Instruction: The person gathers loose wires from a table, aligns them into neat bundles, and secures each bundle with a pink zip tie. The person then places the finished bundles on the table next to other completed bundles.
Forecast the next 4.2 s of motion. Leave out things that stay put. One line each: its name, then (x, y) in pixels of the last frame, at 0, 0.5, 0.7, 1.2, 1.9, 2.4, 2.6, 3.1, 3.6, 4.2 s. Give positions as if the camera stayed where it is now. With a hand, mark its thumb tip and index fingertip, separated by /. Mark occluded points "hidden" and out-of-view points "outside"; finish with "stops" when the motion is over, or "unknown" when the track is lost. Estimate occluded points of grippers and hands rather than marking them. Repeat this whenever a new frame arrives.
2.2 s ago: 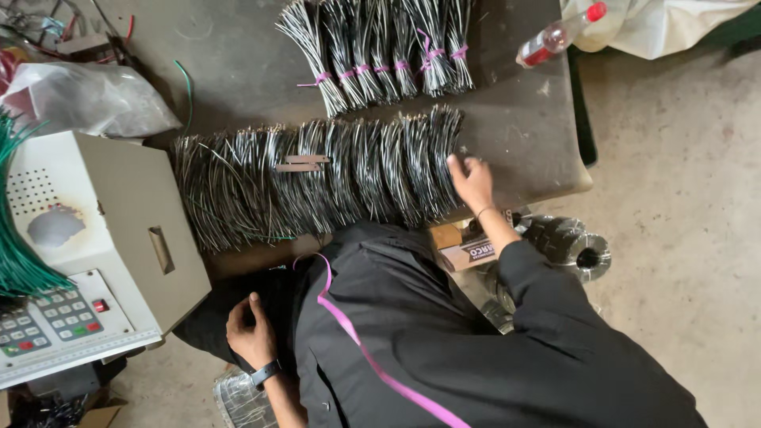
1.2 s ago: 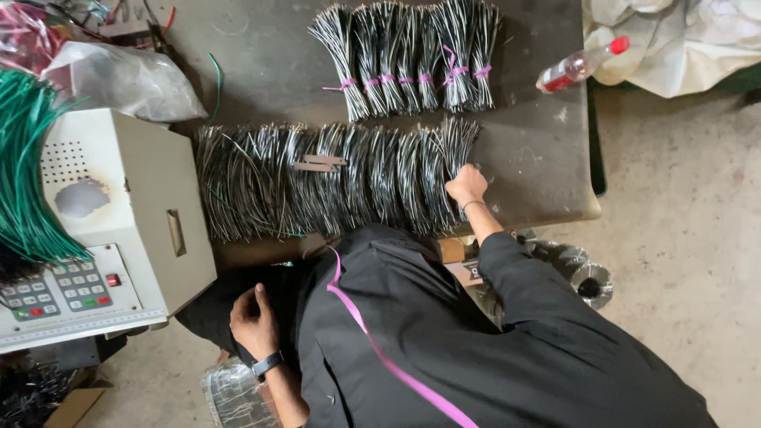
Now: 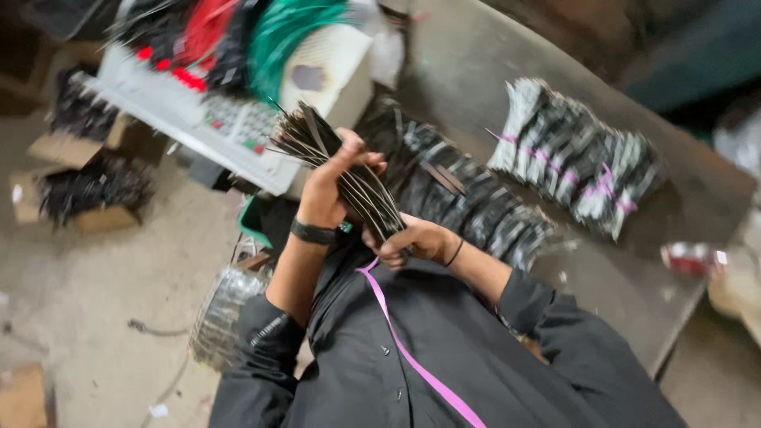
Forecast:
black wire bundle: (347, 178) (195, 1) outside outside outside outside outside (281, 112) (332, 271) (274, 196)
long pink tying ribbon: (410, 360) (410, 360) (410, 360) (410, 360) (410, 360) (410, 360) (410, 360) (410, 360) (410, 360) (513, 193)
left hand: (348, 145)/(362, 147) outside outside outside outside outside outside (243, 11)/(234, 34) (361, 284)/(348, 281) (313, 211)/(312, 204)
right hand: (384, 252)/(371, 244) (259, 96)/(235, 34) outside outside outside outside (252, 4)/outside (318, 177)/(308, 179) (331, 253)/(334, 248) (431, 149)/(429, 176)

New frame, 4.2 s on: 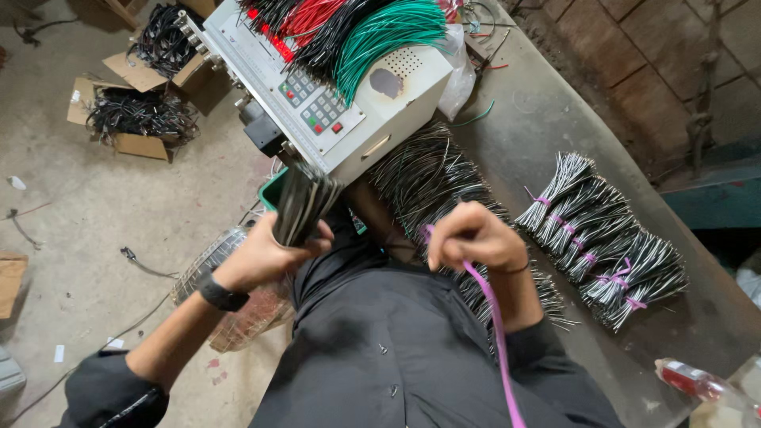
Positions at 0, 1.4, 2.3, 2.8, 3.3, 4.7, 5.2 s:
black wire bundle: (295, 224) (336, 247) (425, 208) (424, 205) (416, 209) (418, 209) (418, 220)
long pink tying ribbon: (493, 309) (365, 250) hidden hidden hidden (417, 220) (412, 224)
left hand: (323, 249)/(324, 242) (339, 266)/(330, 252) (453, 220)/(434, 227) (442, 215)/(435, 224) (426, 225)/(419, 218) (419, 218)/(419, 211) (405, 224)/(397, 224)
right hand: (439, 248)/(431, 265) (391, 264)/(378, 262) (430, 240)/(429, 224) (439, 209)/(438, 204) (423, 232)/(424, 220) (420, 217)/(428, 212) (424, 225)/(429, 223)

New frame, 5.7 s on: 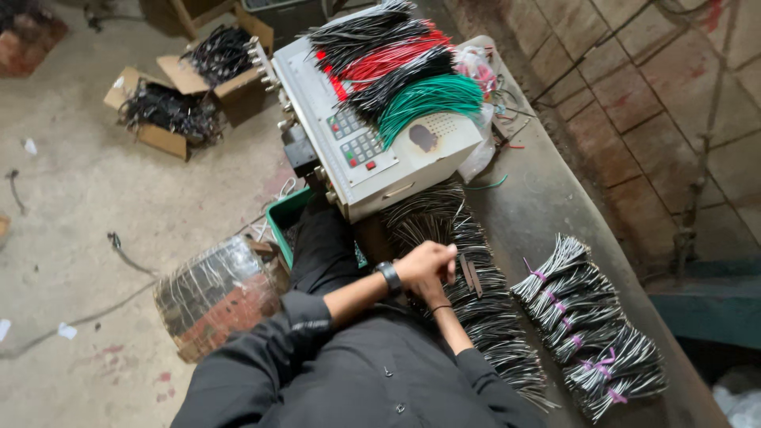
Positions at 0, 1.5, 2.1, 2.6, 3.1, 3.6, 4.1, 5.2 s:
black wire bundle: (430, 262) (462, 260) (471, 255) (471, 255) (471, 255) (471, 255) (471, 255) (476, 236)
long pink tying ribbon: hidden (430, 270) (404, 278) (418, 281) (426, 283) (454, 242) (458, 346) (456, 378)
flat rusty metal blade: (474, 277) (474, 277) (474, 277) (493, 286) (428, 286) (523, 282) (497, 255) hidden
left hand: (459, 248)/(456, 274) (422, 266)/(414, 288) (423, 285)/(415, 286) (438, 285)/(432, 294) (440, 285)/(431, 294) (464, 250)/(469, 255) (509, 314)/(549, 336) (380, 240)/(373, 238)
right hand: (405, 255)/(400, 249) (444, 271)/(476, 258) (465, 274)/(475, 274) (498, 278)/(504, 278) (442, 282)/(436, 281) (531, 271)/(525, 269) (501, 256)/(504, 255) (462, 243)/(473, 253)

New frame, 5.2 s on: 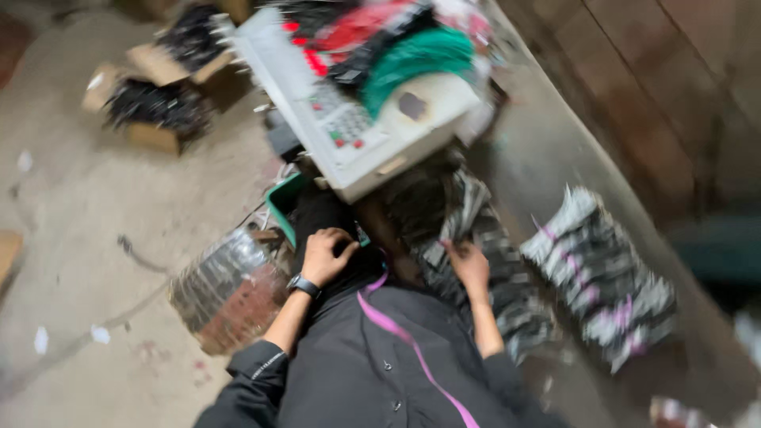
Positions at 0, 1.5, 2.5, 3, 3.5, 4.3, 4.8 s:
black wire bundle: (454, 228) outside stops
black wire bundle: hidden (555, 349) (560, 345) (563, 349) (563, 344) (585, 191) (543, 161)
left hand: (356, 245)/(350, 243) (372, 225)/(366, 224) (378, 219)/(370, 219) (381, 226)/(374, 227) (386, 219)/(378, 219) (565, 207)/(552, 186) (604, 102)/(589, 113)
right hand: (440, 238)/(455, 244) (535, 335)/(549, 350) (545, 338)/(550, 348) (548, 336)/(557, 354) (553, 324)/(567, 347) (573, 211)/(566, 207) (540, 253)/(502, 238)

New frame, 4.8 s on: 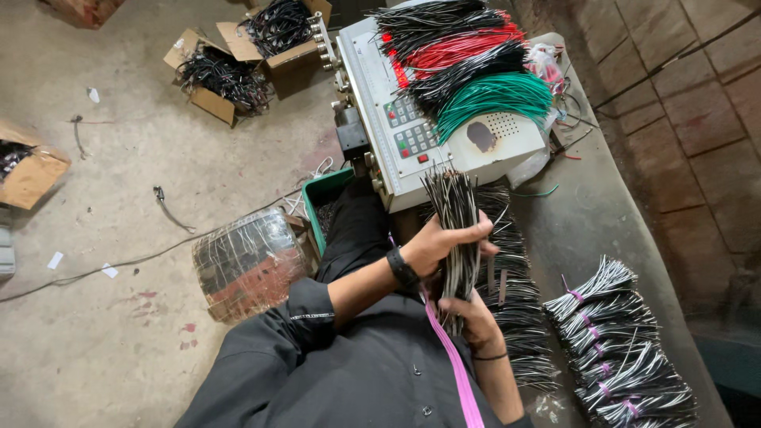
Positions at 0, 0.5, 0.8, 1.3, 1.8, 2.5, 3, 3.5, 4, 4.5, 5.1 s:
black wire bundle: (459, 247) (413, 202) (411, 210) (418, 221) (422, 219) (429, 224) (457, 226) (496, 250) (496, 250) (479, 242) (426, 229)
left hand: (485, 229)/(484, 230) (444, 169)/(434, 172) (440, 174)/(431, 181) (450, 192)/(437, 200) (452, 188)/(440, 197) (461, 197)/(450, 205) (493, 240)/(481, 241) (523, 282)/(517, 278) (517, 284)/(518, 276) (510, 263)/(503, 265) (458, 212)/(458, 213)
right hand: (447, 298)/(434, 284) (461, 309)/(449, 313) (477, 335)/(466, 329) (485, 332)/(478, 337) (510, 338)/(488, 362) (546, 341)/(513, 364) (559, 283)/(541, 284) (523, 273)/(511, 253) (536, 259)/(531, 251) (533, 259)/(518, 256) (509, 294)/(504, 287)

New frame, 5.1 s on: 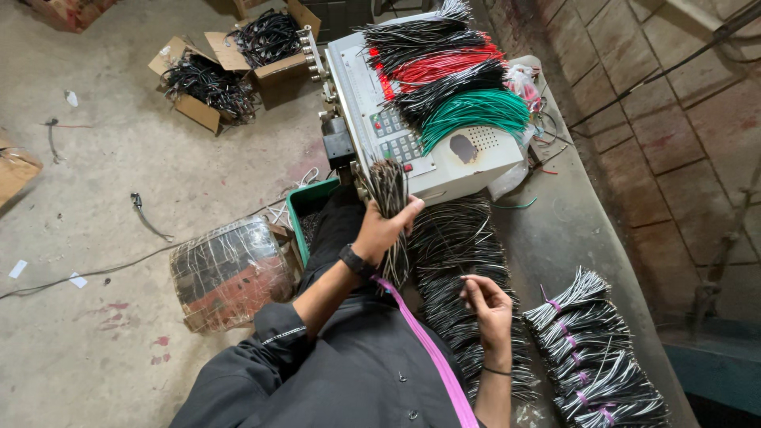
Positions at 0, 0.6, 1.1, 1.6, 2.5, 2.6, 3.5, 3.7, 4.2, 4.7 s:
black wire bundle: (391, 220) (395, 228) (413, 241) (408, 237) (448, 265) (441, 264) (433, 223) (437, 215) (477, 115) (479, 93)
left hand: (420, 205)/(420, 206) (424, 217)/(424, 218) (448, 247)/(444, 249) (441, 231)/(443, 232) (478, 275)/(487, 271) (472, 258)/(483, 251) (468, 213)/(453, 215) (471, 205)/(456, 206) (531, 139)/(513, 117) (522, 125)/(508, 70)
right hand: (468, 285)/(464, 278) (518, 288)/(518, 280) (538, 282)/(537, 276) (539, 284)/(539, 278) (503, 252)/(492, 235) (487, 265)/(451, 248) (419, 279)/(422, 268) (423, 274)/(421, 264) (472, 162)/(479, 140) (484, 110)/(477, 100)

